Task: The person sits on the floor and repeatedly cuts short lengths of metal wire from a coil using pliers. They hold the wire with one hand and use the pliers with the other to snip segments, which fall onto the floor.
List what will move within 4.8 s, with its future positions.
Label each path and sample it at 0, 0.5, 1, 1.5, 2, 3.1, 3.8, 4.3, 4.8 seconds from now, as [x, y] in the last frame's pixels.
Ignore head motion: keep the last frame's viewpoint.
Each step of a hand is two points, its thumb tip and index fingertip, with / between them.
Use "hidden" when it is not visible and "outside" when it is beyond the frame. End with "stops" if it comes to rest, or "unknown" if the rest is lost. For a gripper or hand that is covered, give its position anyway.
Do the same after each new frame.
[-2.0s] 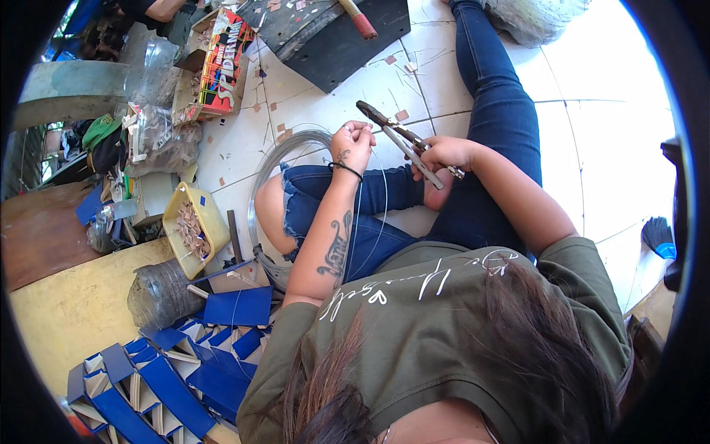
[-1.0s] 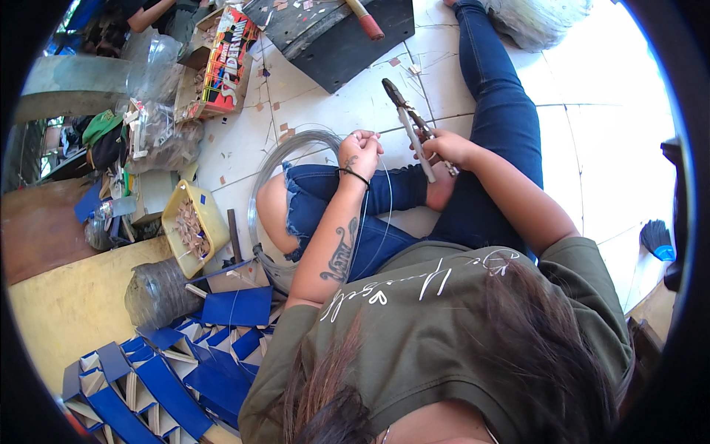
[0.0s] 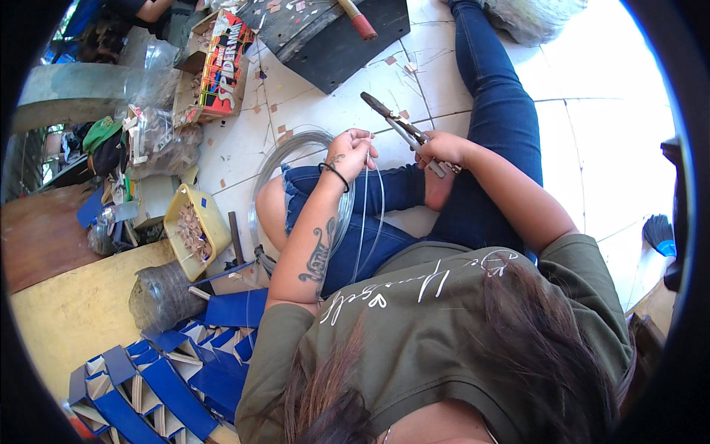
left hand: [369, 138]/[372, 137] [375, 132]/[378, 132] [362, 118]/[363, 119] [369, 120]/[370, 123] [376, 139]/[381, 140] [375, 141]/[377, 144] [364, 121]/[368, 124] [370, 123]/[375, 124] [380, 141]/[386, 145]
right hand: [422, 156]/[418, 154] [421, 152]/[422, 150] [425, 158]/[407, 145] [427, 166]/[410, 159] [425, 149]/[420, 149] [420, 152]/[419, 141] [426, 158]/[406, 140] [424, 164]/[415, 162] [421, 144]/[421, 146]

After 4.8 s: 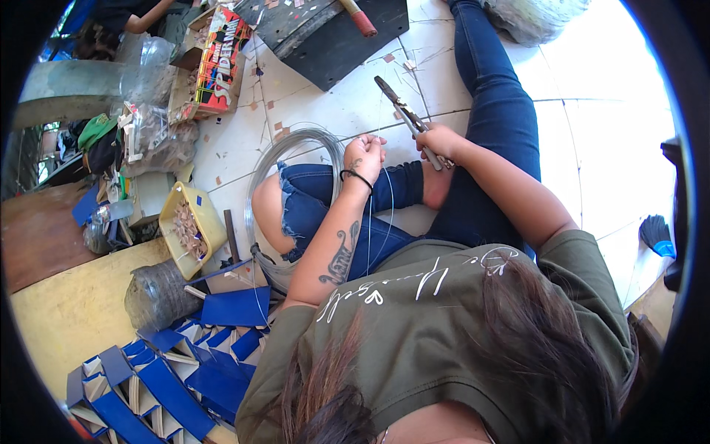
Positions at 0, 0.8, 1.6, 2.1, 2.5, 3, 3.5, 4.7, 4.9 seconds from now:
metal cutting pliers: [409, 118] [400, 126] [405, 118] [407, 124] [405, 125] [398, 132] [405, 122] [397, 135] [399, 135]
left hand: [378, 138]/[384, 142] [363, 126]/[370, 129] [375, 125]/[382, 127] [377, 140]/[383, 143] [374, 136]/[380, 138] [366, 126]/[372, 128] [373, 135]/[381, 137] [364, 123]/[371, 128] [365, 123]/[373, 127]
right hand: [419, 142]/[419, 144] [423, 155]/[405, 143] [421, 146]/[417, 143] [419, 149]/[421, 147] [418, 152]/[416, 147] [423, 162]/[406, 153] [421, 151]/[418, 150] [424, 164]/[406, 155] [426, 167]/[410, 163]

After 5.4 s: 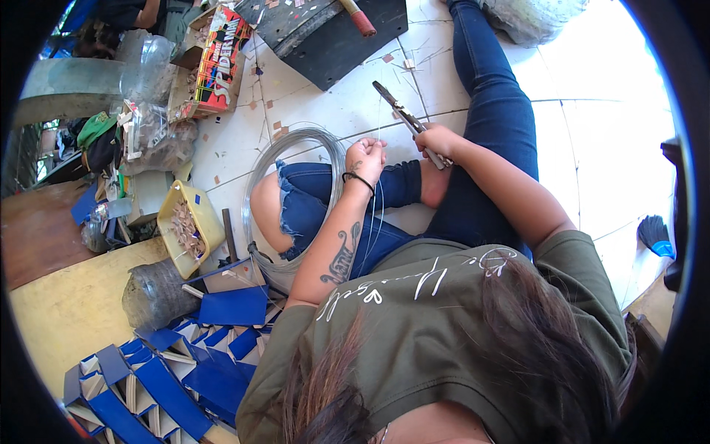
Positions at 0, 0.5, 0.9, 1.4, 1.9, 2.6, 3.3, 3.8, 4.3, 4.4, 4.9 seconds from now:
metal cutting pliers: [407, 119] [408, 120] [397, 129] [400, 126] [402, 127] [397, 134] [399, 139] [408, 123] [406, 127] [406, 127] [376, 129]
coil of silver wire: [277, 147] [277, 146] [276, 146] [277, 147] [277, 147] [276, 147] [276, 148] [259, 166] [261, 169] [260, 169] [269, 157]
left hand: [380, 142]/[385, 144] [377, 140]/[382, 142] [363, 130]/[370, 132] [371, 133]/[378, 134] [374, 137]/[382, 141] [361, 124]/[370, 128] [365, 126]/[373, 131] [382, 133]/[388, 137] [383, 137]/[387, 140] [383, 136]/[387, 139] [345, 134]/[350, 133]
right hand: [418, 143]/[420, 146] [418, 147]/[417, 144] [422, 159]/[404, 146] [417, 155]/[414, 156] [415, 153]/[415, 152] [423, 163]/[404, 154] [426, 170]/[407, 163] [425, 151]/[422, 146] [420, 150]/[425, 149] [420, 150]/[426, 148] [402, 146]/[405, 118]

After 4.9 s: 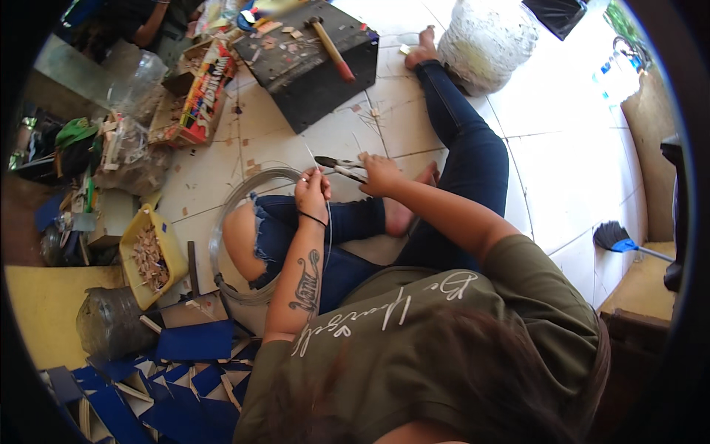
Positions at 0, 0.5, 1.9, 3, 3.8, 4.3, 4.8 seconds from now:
metal cutting pliers: [344, 168] [330, 173] stops
coil of silver wire: [246, 185] [259, 171] [255, 162] [246, 170] [243, 171] [232, 181] [228, 185]
bunch of short cut wire pieces: [369, 115] [369, 115] [370, 123] [364, 131] [363, 132] [349, 128] [358, 134]
left hand: [317, 170]/[321, 169] [324, 170]/[330, 169] [329, 172]/[338, 170] [328, 170]/[337, 168] stops
right hand: [365, 186]/[368, 161] [348, 182]/[355, 160] [377, 129]/[392, 112] [371, 130]/[369, 121] [370, 141]/[380, 122] [352, 137]/[363, 118] [369, 141]/[374, 126]

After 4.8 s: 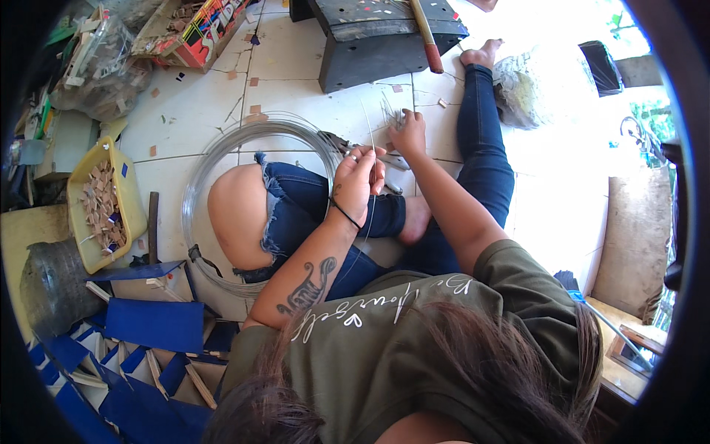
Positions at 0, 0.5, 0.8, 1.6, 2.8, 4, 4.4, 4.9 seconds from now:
coil of silver wire: [233, 139] [232, 138] [229, 140] [230, 139] [223, 143] [212, 150] [215, 149] [221, 147]
bunch of short cut wire pieces: [394, 118] [390, 112] [389, 116] [385, 114] [392, 111] outside outside outside
left hand: [372, 153]/[383, 154] [373, 154]/[385, 155] [373, 153]/[384, 155] [375, 154]/[386, 155] [366, 150]/[378, 151] [371, 148]/[382, 149] [351, 142]/[362, 140] [354, 143]/[364, 142]
right hand: [396, 127]/[405, 112] [387, 120]/[395, 103] [393, 125]/[400, 113] [381, 122]/[389, 107] [390, 118]/[396, 118] outside [405, 100]/[406, 95] [392, 125]/[399, 122]

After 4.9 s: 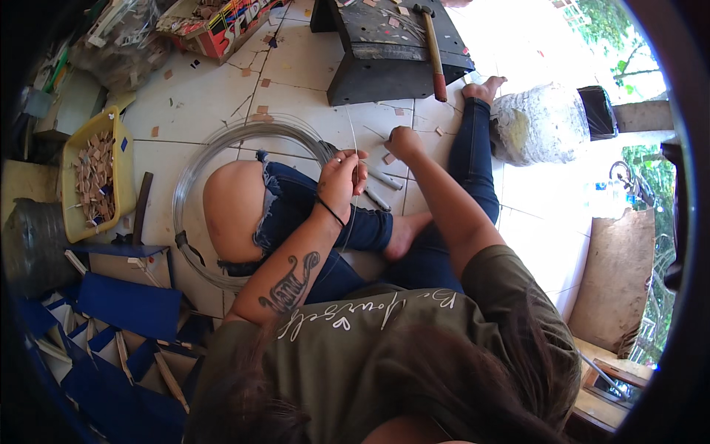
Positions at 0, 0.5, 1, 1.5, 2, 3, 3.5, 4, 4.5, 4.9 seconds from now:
metal cutting pliers: [368, 178] [368, 178] [368, 178] [368, 178] [368, 178] [368, 178] [368, 178] [368, 178] [347, 166] [384, 171]
coil of silver wire: [227, 138] [224, 140] [222, 140] [226, 137] [222, 137] [282, 128] [319, 148] [317, 138] [273, 137] [252, 140]
left hand: [355, 156]/[364, 156] [356, 156]/[365, 157] [358, 157]/[368, 158] [358, 159]/[368, 160] [354, 156]/[365, 158] [353, 159]/[363, 161] [335, 160]/[342, 161] [362, 168]/[367, 165] [346, 179]/[353, 168] [361, 156]/[368, 150]
right hand: [388, 145]/[396, 144] [389, 145]/[391, 144] [382, 135]/[383, 134] [382, 129]/[383, 127] [381, 135]/[387, 134] [520, 179]/[529, 174] [444, 212]/[462, 203] [466, 198]/[478, 185] [363, 195]/[361, 168] [393, 176]/[378, 179]

